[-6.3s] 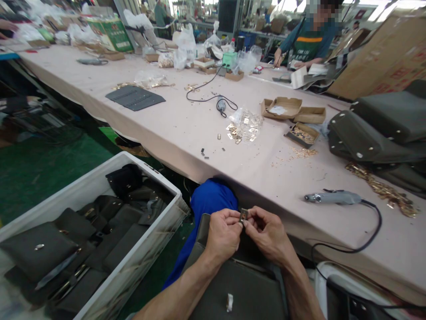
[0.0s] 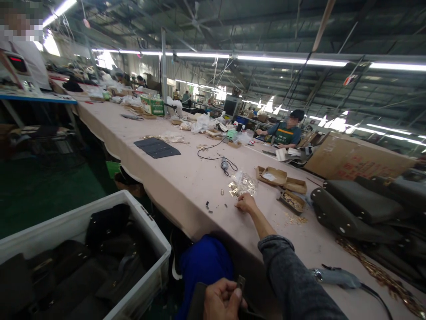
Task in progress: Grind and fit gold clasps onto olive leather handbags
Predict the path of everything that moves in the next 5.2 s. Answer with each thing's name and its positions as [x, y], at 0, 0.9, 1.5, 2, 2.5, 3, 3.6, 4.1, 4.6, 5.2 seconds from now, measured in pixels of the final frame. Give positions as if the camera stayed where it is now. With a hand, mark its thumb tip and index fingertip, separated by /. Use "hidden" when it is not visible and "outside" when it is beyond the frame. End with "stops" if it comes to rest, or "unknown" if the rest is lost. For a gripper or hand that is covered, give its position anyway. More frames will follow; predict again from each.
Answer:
olive leather handbag: [198, 304] outside outside outside outside outside outside outside outside outside
gold clasp frame: [241, 283] [240, 283] [242, 282] [243, 284] [243, 286] [243, 285] [244, 287] [246, 287] stops
gold clasp backing plate: hidden [238, 208] [258, 288] [245, 288] [244, 290] [244, 289] [244, 288] [246, 288] stops
left hand: [244, 284]/[241, 292] [244, 285]/[241, 293] [244, 286]/[246, 290] [244, 288]/[251, 287] [244, 290]/[248, 282] [245, 289]/[251, 288] [247, 293]/[252, 293] [247, 298]/[251, 289] [246, 301]/[247, 284] [246, 302]/[251, 290]
right hand: [234, 200]/[238, 202] [235, 205]/[241, 207] [260, 274]/[260, 270] [248, 274]/[246, 272] [246, 274]/[244, 273] [246, 278]/[241, 273] [247, 284]/[241, 276] [250, 285]/[244, 279] [252, 286]/[245, 280] [251, 290]/[245, 281]

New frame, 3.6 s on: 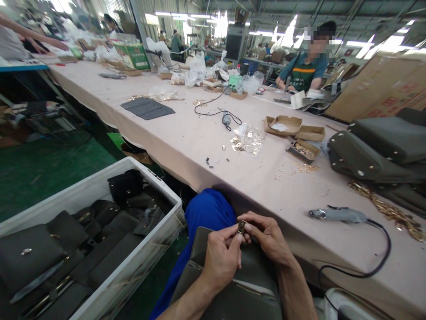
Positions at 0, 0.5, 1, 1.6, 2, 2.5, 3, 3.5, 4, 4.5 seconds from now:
olive leather handbag: [238, 286] [238, 291] [240, 296] [238, 300] [235, 302] [244, 279] [243, 263] [242, 261] [259, 281] [266, 286]
gold clasp frame: [241, 228] [243, 228] [244, 229] [244, 229] [243, 229] [241, 232] [239, 231] [239, 230] [248, 232] [256, 238]
gold clasp backing plate: [241, 228] [243, 229] [244, 230] [244, 230] [243, 230] [241, 233] [243, 232] [246, 232] [248, 232] [256, 238]
left hand: [244, 232]/[249, 232] [243, 236]/[248, 229] [243, 238]/[245, 225] [242, 239]/[248, 230] [241, 238]/[247, 230] [243, 232]/[249, 238] [245, 232]/[245, 240] [245, 230]/[245, 239] [255, 238]/[250, 248] [266, 246]/[257, 255]
right hand: [244, 226]/[238, 219] [247, 227]/[241, 222] [248, 227]/[242, 223] [248, 230]/[242, 223] [246, 228]/[240, 223] [246, 229]/[237, 223] [241, 224]/[236, 227] [241, 221]/[238, 229] [330, 216]/[323, 215] [276, 172]/[289, 164]

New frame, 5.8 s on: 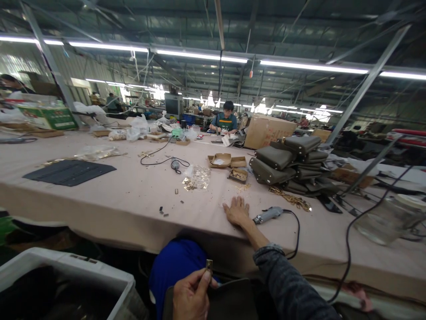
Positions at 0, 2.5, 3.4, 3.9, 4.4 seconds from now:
olive leather handbag: [225, 302] [231, 292] hidden hidden [233, 297]
gold clasp frame: [209, 266] [215, 261] hidden hidden [218, 259]
gold clasp backing plate: [209, 266] [215, 261] hidden hidden [218, 259]
right hand: [224, 204]/[234, 197] [265, 196]/[267, 203] stops

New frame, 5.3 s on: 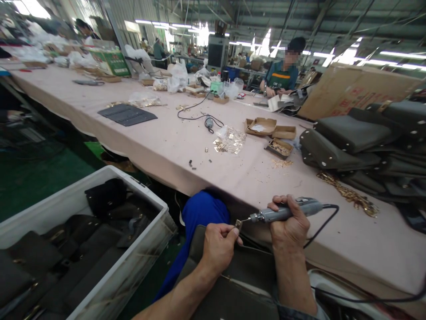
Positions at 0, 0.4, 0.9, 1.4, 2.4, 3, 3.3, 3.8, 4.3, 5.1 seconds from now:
olive leather handbag: [238, 286] [238, 287] [238, 286] [237, 289] [238, 290] [238, 294] [239, 296] [239, 296] [239, 299] [240, 300]
gold clasp frame: [238, 225] [238, 225] [238, 226] [238, 226] [239, 227] [239, 227] [240, 229] [240, 230] stops
gold clasp backing plate: [238, 225] [238, 225] [238, 226] [238, 226] [239, 227] [239, 227] [240, 229] [240, 230] stops
grey corded electric screwdriver: [286, 212] [286, 211] [288, 212] [290, 214] [292, 216] [295, 218] [298, 216] [299, 218] [270, 209] [294, 215]
left hand: [238, 229]/[242, 242] [238, 229]/[242, 243] [239, 226]/[243, 242] [239, 226]/[242, 243] [241, 228]/[243, 245] [241, 228]/[244, 246] [242, 230]/[245, 246] [243, 233]/[245, 247] [243, 238]/[244, 251] [243, 233]/[245, 249]
right hand: [287, 197]/[290, 201] [286, 199]/[290, 201] [285, 200]/[289, 202] [288, 202]/[291, 203] [290, 204]/[292, 207] [291, 205]/[295, 208] [290, 203]/[295, 202] [266, 208]/[277, 205] [240, 207]/[250, 204] [261, 206]/[275, 202]

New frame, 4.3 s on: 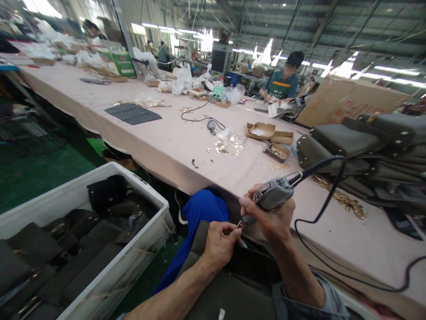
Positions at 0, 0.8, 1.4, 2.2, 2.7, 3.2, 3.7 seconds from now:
grey corded electric screwdriver: [268, 199] [287, 204] [293, 207] [297, 206] [298, 207] [311, 211] [300, 210]
right hand: [242, 197]/[250, 195] [260, 197]/[272, 194] [264, 199]/[277, 196] [269, 197]/[280, 193] [271, 197]/[281, 194] [280, 199]/[292, 195] [271, 202]/[283, 197]

